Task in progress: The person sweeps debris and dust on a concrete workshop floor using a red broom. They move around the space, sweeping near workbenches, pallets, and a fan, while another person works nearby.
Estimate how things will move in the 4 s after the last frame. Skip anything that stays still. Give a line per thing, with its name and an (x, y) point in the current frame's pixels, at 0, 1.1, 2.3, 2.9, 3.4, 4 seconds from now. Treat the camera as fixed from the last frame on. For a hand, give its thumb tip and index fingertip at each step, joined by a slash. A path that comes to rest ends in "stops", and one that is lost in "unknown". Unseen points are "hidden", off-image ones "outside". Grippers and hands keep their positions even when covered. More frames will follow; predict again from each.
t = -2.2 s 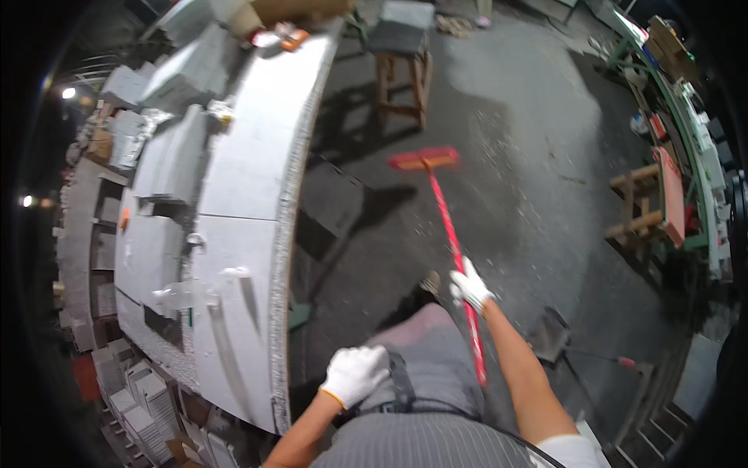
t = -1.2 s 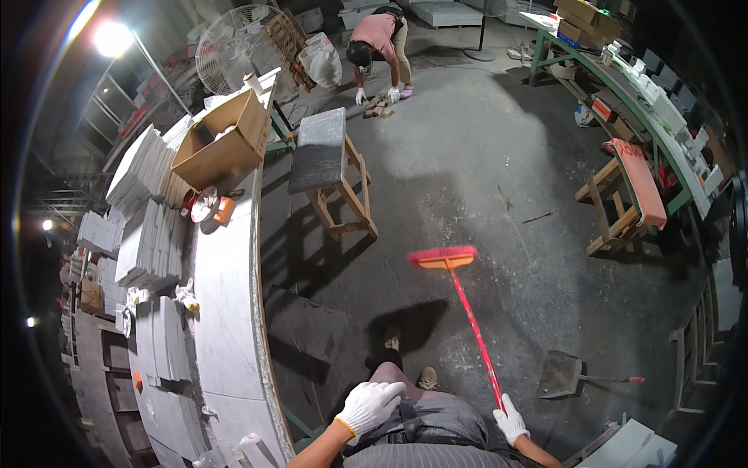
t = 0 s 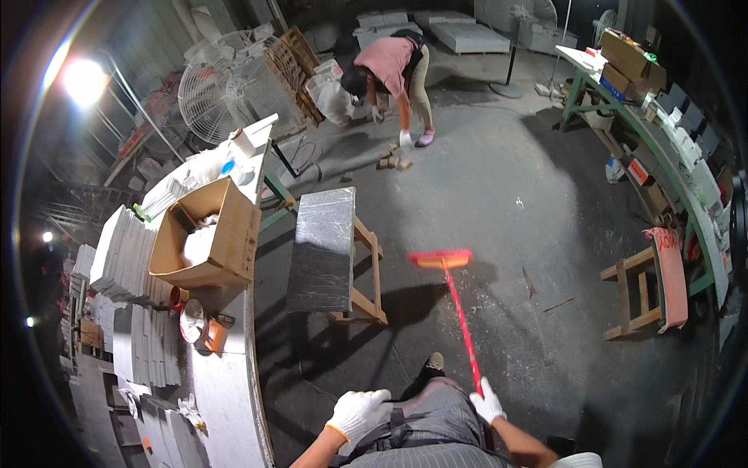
red broom: (460, 314) (464, 276) (468, 310) (475, 283) (500, 302) (474, 242)
left hand: (392, 408)/(386, 400) (403, 193)/(395, 152) (366, 281)/(373, 266) (404, 272)/(405, 262) (451, 246)/(451, 238) (407, 270)/(410, 260)
right hand: (473, 395)/(485, 378) (472, 331)/(480, 321) (467, 386)/(481, 375) (498, 355)/(503, 343) (505, 400)/(514, 390) (481, 274)/(479, 264)

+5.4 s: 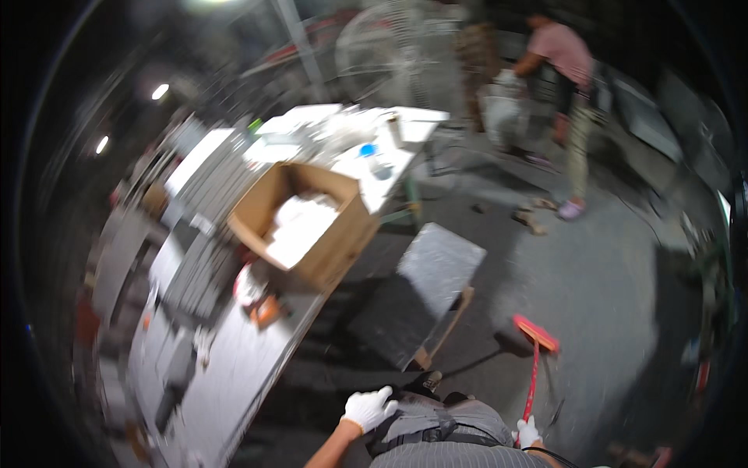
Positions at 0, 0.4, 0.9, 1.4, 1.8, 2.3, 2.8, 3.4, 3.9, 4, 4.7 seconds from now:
red broom: (534, 377) (544, 386) (551, 380) (537, 419) (587, 320) (572, 384) (582, 387) (604, 236) (601, 242) (605, 257) (590, 172)
left hand: (405, 401)/(395, 392) (478, 399)/(477, 385) (507, 389)/(508, 376) (547, 314)/(548, 305) (561, 314)/(559, 307) (586, 319)/(584, 312) (595, 308)/(593, 302) (584, 215)/(579, 213) (570, 202)/(567, 199) (570, 199)/(567, 196) (593, 181)/(588, 182)
right hand: (525, 422)/(534, 416) (523, 439)/(535, 434) (525, 428)/(533, 424) (498, 466)/(509, 466) (564, 372)/(573, 368) (543, 459)/(553, 451) (554, 440)/(556, 444) (603, 275)/(607, 275) (607, 282)/(610, 281) (612, 296)/(615, 297) (602, 200)/(600, 196)

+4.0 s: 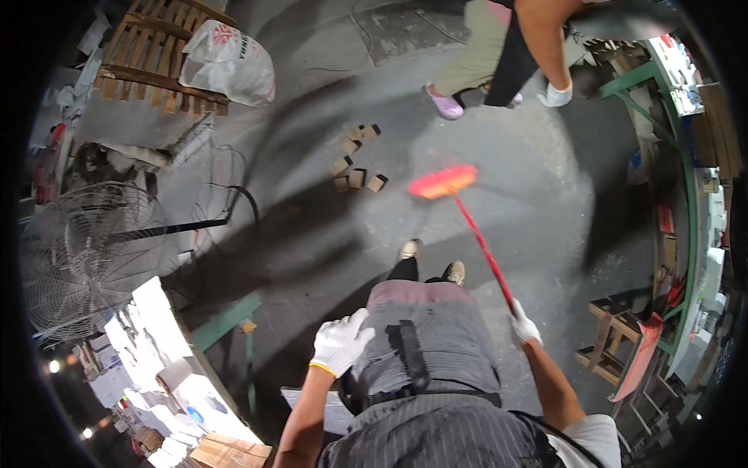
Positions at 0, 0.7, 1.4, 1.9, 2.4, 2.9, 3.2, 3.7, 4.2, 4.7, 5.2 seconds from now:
red broom: (477, 234) (374, 125) (480, 147) (469, 136) (456, 122) (379, 93) (387, 73) (550, 147) (493, 63) (542, 91) (554, 65)
left hand: (373, 332)/(364, 315) (392, 262)/(382, 249) (354, 259)/(348, 254) (334, 257)/(333, 253) (285, 258)/(288, 256) (307, 228)/(306, 219) (325, 215)/(325, 208) (386, 99)/(388, 100) (398, 45)/(398, 46) (412, 24)/(409, 28) (494, 13)/(487, 14)
right hand: (510, 317)/(515, 301) (428, 179)/(419, 160) (533, 222)/(532, 203) (496, 181)/(502, 173) (475, 168)/(484, 160) (426, 141)/(423, 125) (428, 107)/(425, 106) (571, 203)/(568, 211) (515, 103)/(513, 101) (549, 136)/(554, 140) (569, 111)/(567, 113)

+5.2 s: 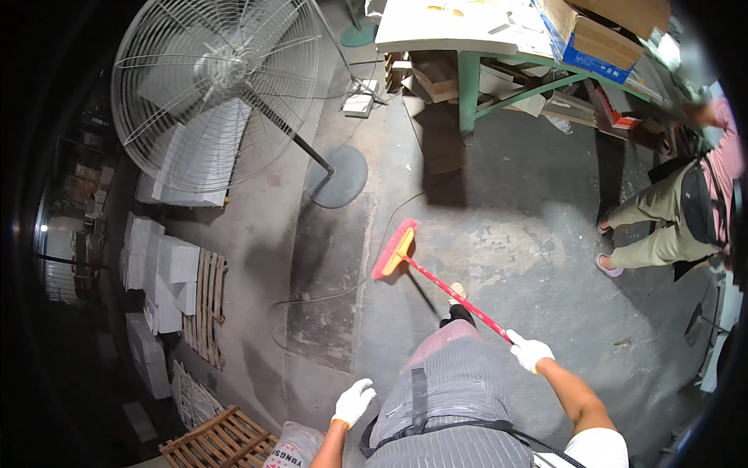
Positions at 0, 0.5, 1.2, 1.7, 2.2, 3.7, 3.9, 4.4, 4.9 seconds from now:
red broom: (450, 291) (447, 230) (502, 262) (499, 288) (544, 192) (578, 245) (577, 237) (577, 209) (559, 303)
left hand: (374, 390)/(369, 381) (391, 367)/(385, 360) (379, 343)/(376, 336) (370, 310)/(369, 301) (385, 291)/(384, 283) (445, 252)/(440, 249) (454, 233)/(450, 228) (436, 257)/(430, 251) (433, 281)/(431, 271)
right hand: (516, 351)/(514, 334) (521, 297)/(520, 280) (552, 351)/(557, 332) (516, 380)/(527, 365) (547, 254)/(554, 247) (565, 324)/(572, 321) (570, 327)/(570, 319) (574, 276)/(579, 272) (551, 370)/(558, 364)

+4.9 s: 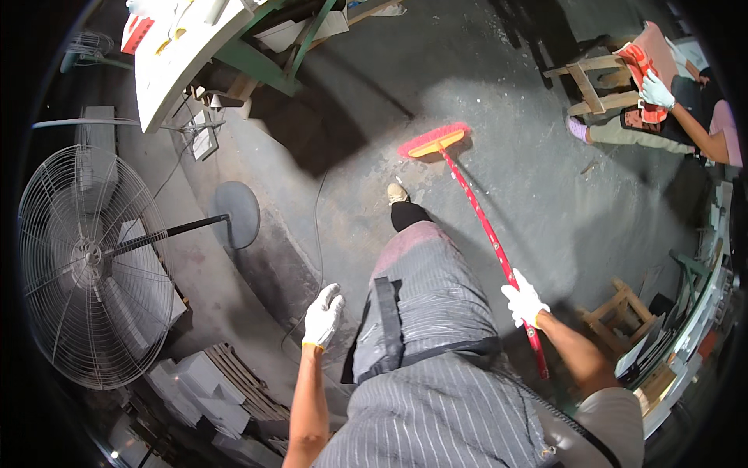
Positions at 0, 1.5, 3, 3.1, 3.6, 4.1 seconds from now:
red broom: (483, 219) (517, 217) (621, 259) (635, 259) (583, 308) (638, 274)
left hand: (339, 300)/(334, 288) (472, 369)/(463, 360) (534, 375)/(526, 368) (541, 372)/(534, 364) (559, 376)/(552, 370) (562, 378)/(556, 372)
right hand: (510, 295)/(519, 276) (576, 258)/(570, 244) (648, 303)/(648, 289) (654, 307)/(656, 292) (610, 316)/(604, 308) (659, 304)/(658, 293)

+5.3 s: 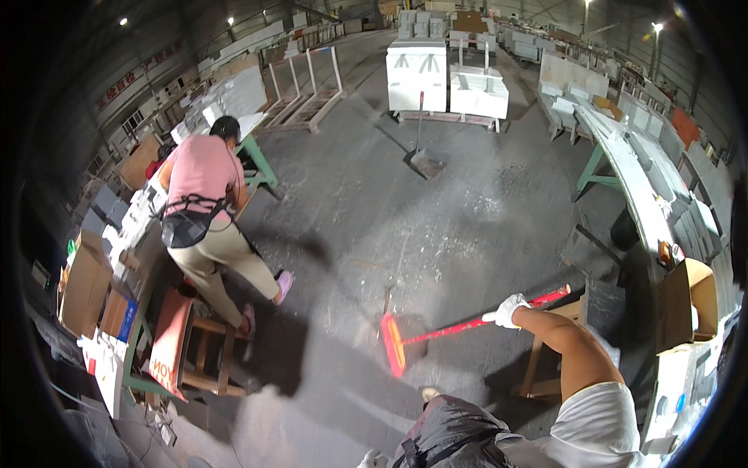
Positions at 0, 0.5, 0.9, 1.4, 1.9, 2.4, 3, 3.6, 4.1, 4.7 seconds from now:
red broom: (450, 330) (432, 272) (415, 278) (387, 233) (364, 195) (317, 188) (283, 163) (266, 173) (289, 193) (295, 196)
left hand: (388, 457)/(380, 450) (366, 378)/(364, 374) (323, 303)/(324, 300) (338, 252)/(339, 257) (331, 230)/(333, 239) (299, 196)/(296, 201) (304, 154)/(305, 161) (291, 161)/(295, 160) (330, 157)/(334, 157) (326, 145)/(329, 144)
right hand: (495, 321)/(486, 319) (488, 305)/(485, 293) (451, 320)/(456, 313) (440, 269)/(440, 265) (423, 198)/(419, 194) (367, 175)/(367, 178) (312, 151)/(309, 155) (281, 180)/(282, 182) (298, 195)/(300, 196) (309, 202)/(309, 203)

